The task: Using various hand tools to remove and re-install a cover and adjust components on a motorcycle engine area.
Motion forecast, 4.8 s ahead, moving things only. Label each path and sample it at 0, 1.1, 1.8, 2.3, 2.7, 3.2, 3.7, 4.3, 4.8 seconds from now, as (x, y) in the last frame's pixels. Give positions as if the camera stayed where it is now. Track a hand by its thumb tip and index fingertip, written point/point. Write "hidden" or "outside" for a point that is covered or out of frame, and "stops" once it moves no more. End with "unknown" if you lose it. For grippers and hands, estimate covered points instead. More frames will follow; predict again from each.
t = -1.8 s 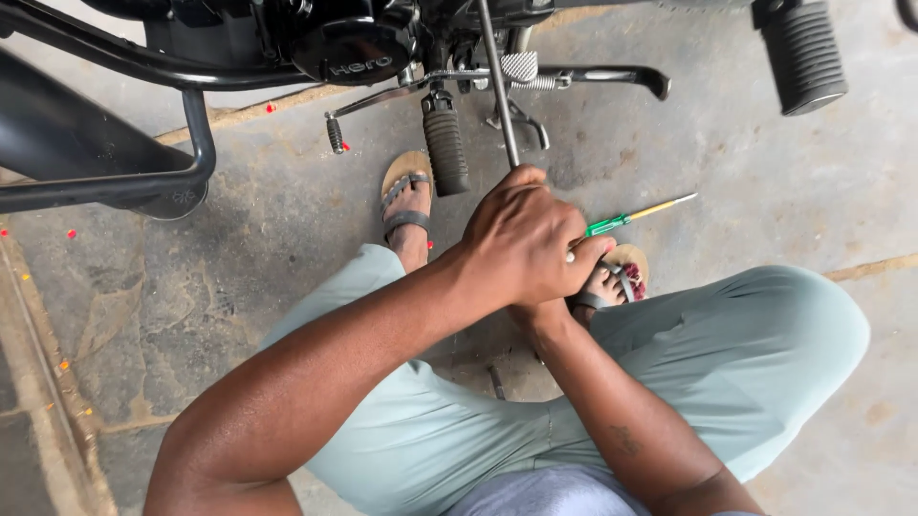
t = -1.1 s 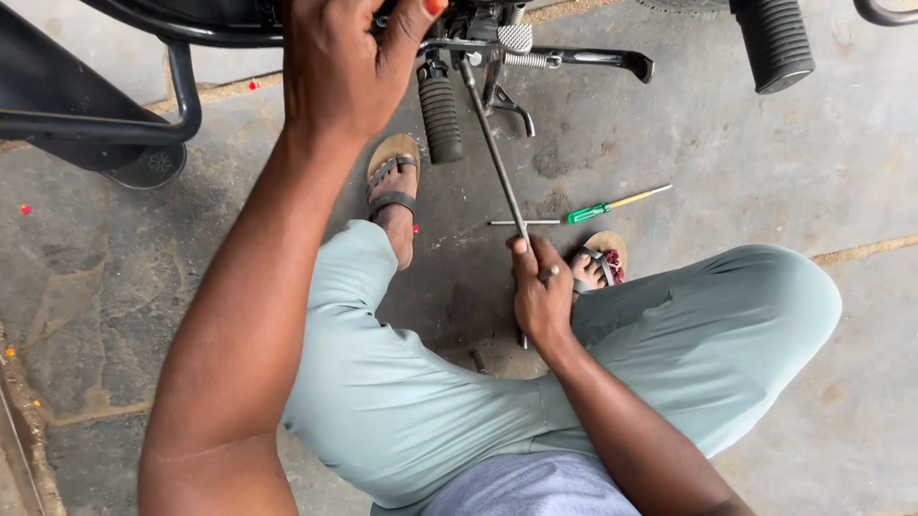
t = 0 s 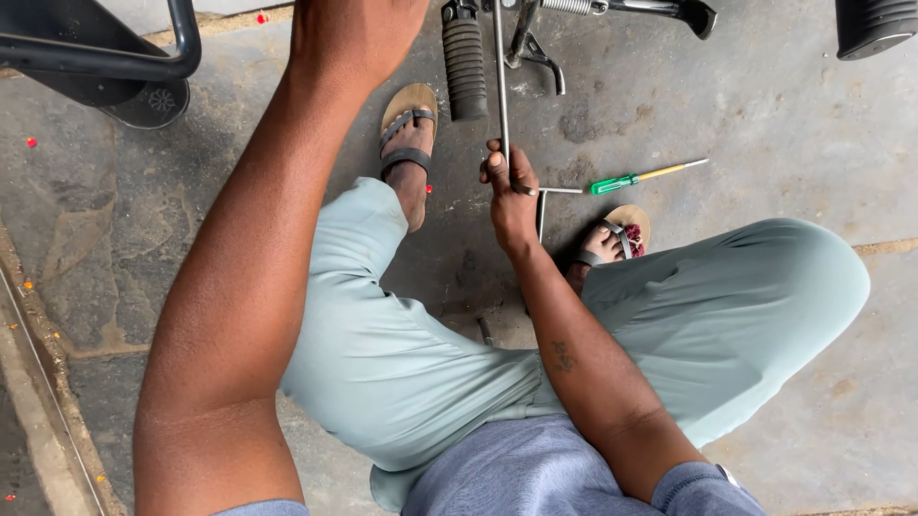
long steel T-handle socket wrench: (502, 89) (503, 96) (499, 99) (506, 100) (503, 106) (527, 99) (512, 100) (532, 135) (507, 173)
right hand: (494, 154)/(486, 147) (490, 150)/(485, 145) (483, 143)/(486, 147) (492, 151)/(508, 139) (498, 147)/(484, 143) (541, 123)/(516, 130) (506, 149)/(500, 143) (522, 140)/(522, 127) (502, 141)/(498, 152)

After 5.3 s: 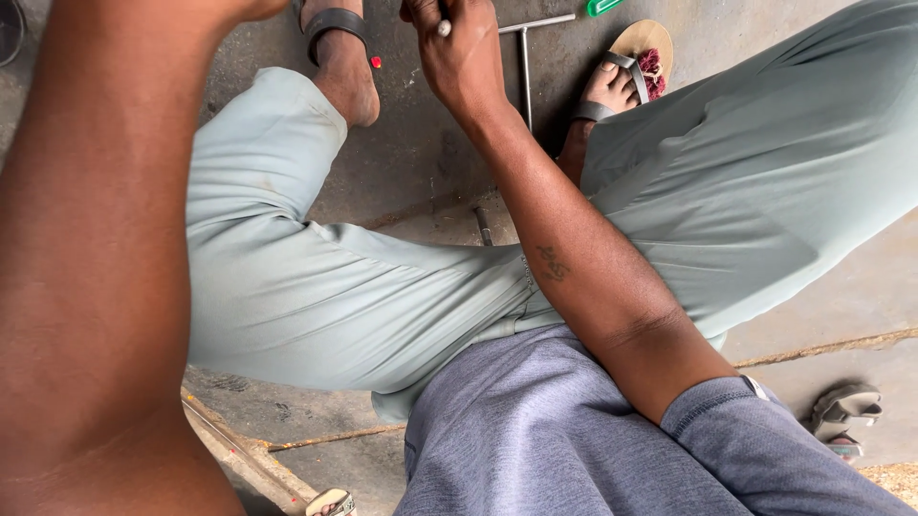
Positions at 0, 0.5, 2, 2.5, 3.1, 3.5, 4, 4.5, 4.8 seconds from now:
long steel T-handle socket wrench: (445, 27) (427, 33) hidden (490, 33) outside outside outside (379, 78) outside
right hand: outside/(413, 9) outside/(410, 10) (423, 53)/(436, 26) (438, 43)/(441, 14) (429, 77)/(417, 65) (440, 79)/(440, 65) (401, 56)/(412, 79) (422, 116)/(469, 144) (550, 30)/(536, 47)

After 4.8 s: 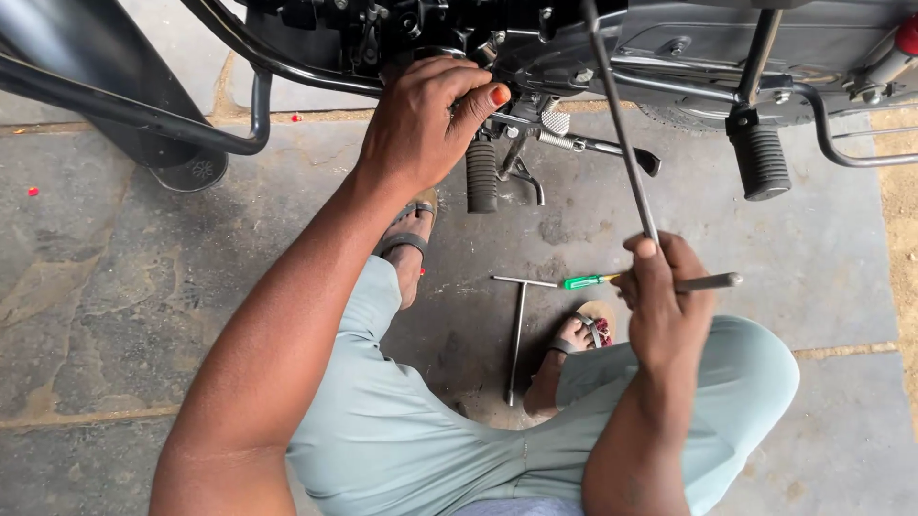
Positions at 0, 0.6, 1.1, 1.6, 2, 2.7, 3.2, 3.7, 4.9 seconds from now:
long steel T-handle socket wrench: (625, 151) (548, 148) (543, 142) (548, 149) (507, 186) (485, 215) (489, 213) (495, 185) (498, 175)
left hand: (502, 97)/(482, 84) (522, 214)/(526, 110) (623, 293)/(576, 257) (621, 277)/(577, 266) (510, 116)/(507, 71) (430, 81)/(417, 66) (436, 89)/(423, 79) (455, 103)/(435, 85) (564, 294)/(519, 273)
right hand: (635, 244)/(618, 249) (535, 226)/(542, 225) (560, 236)/(537, 212) (553, 249)/(540, 229) (503, 257)/(496, 265) (479, 285)/(482, 293) (484, 272)/(484, 281) (485, 248)/(477, 247) (535, 279)/(503, 255)

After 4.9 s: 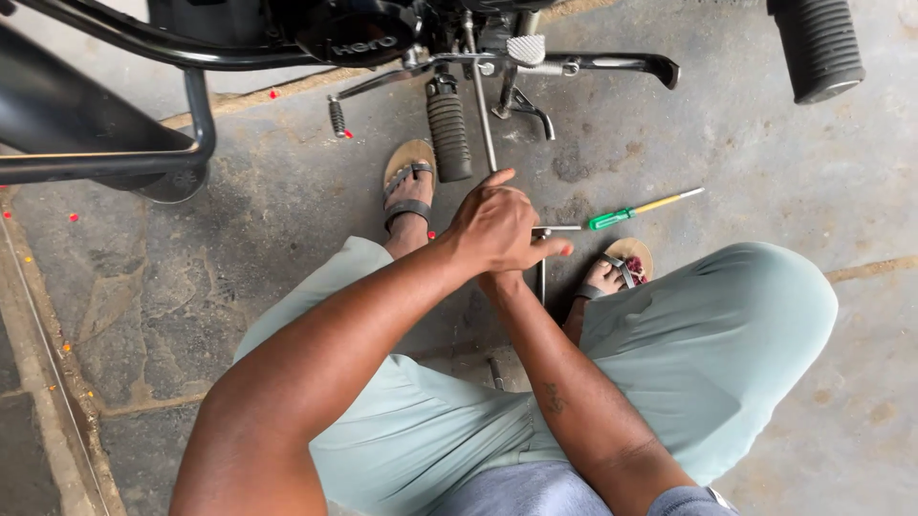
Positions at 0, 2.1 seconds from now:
long steel T-handle socket wrench: (483, 122) (345, 57)
left hand: (564, 256)/(516, 235) (422, 96)/(439, 53)
right hand: (546, 232)/(510, 208) (398, 164)/(414, 168)

